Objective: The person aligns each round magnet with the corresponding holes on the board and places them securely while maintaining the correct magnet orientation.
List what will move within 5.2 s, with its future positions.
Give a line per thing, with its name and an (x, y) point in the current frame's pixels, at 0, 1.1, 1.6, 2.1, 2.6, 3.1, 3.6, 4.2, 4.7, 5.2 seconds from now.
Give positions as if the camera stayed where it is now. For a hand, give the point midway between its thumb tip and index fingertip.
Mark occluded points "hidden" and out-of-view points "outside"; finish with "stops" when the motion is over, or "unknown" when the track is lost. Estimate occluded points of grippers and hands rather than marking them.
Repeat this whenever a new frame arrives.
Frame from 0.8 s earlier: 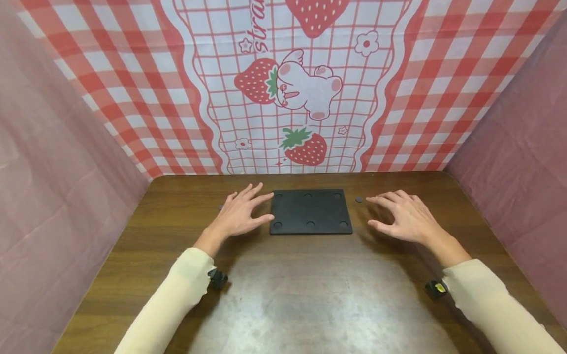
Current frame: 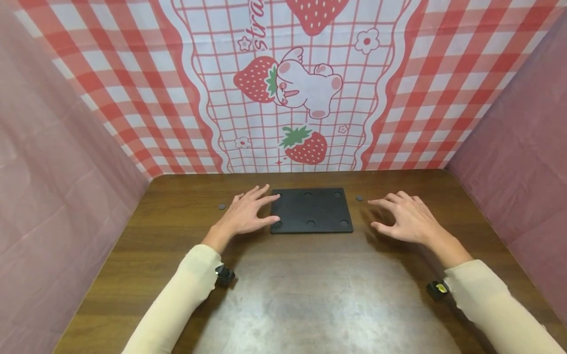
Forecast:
right hand: (375, 214) (379, 225) (380, 226) (383, 228) (387, 228) (386, 228) (386, 229) (386, 230) (385, 228) (384, 225)

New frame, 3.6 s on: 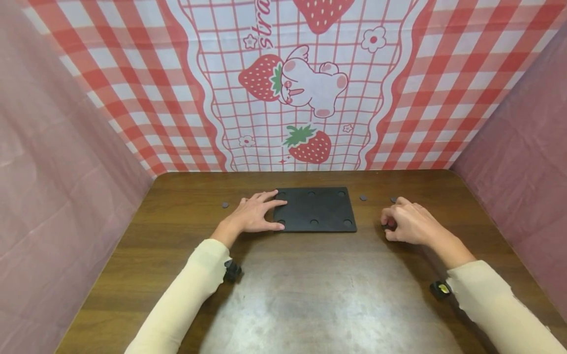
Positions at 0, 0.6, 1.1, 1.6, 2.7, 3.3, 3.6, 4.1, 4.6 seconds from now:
small round gray magnet: (387, 226) (387, 227) (386, 226) (386, 223) (374, 217) (367, 215) (364, 214) (358, 213) (352, 217)
right hand: (390, 229) (389, 230) (388, 228) (388, 225) (377, 219) (371, 217) (367, 217) (362, 215) (356, 219)

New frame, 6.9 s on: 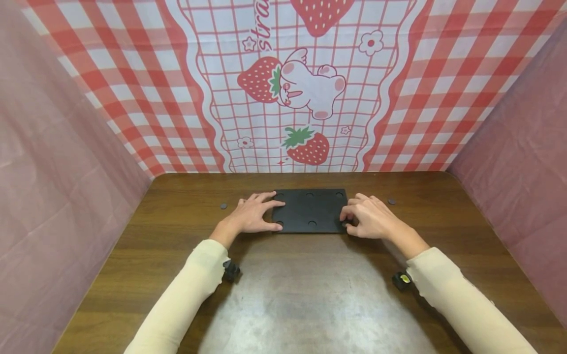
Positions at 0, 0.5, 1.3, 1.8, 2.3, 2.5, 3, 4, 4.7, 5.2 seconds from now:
right hand: (350, 225) (351, 221) (356, 217) (361, 214) (363, 208) (363, 206) stops

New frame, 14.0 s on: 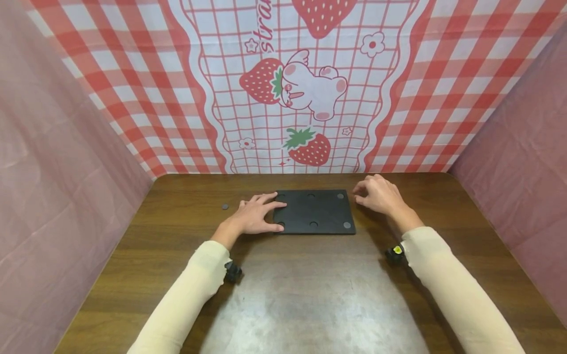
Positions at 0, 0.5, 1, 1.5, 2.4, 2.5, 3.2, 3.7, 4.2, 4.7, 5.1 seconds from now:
right hand: (359, 196) (366, 197) (372, 197) (378, 197) (380, 198) (381, 199) (381, 205) (385, 205) (391, 204) stops

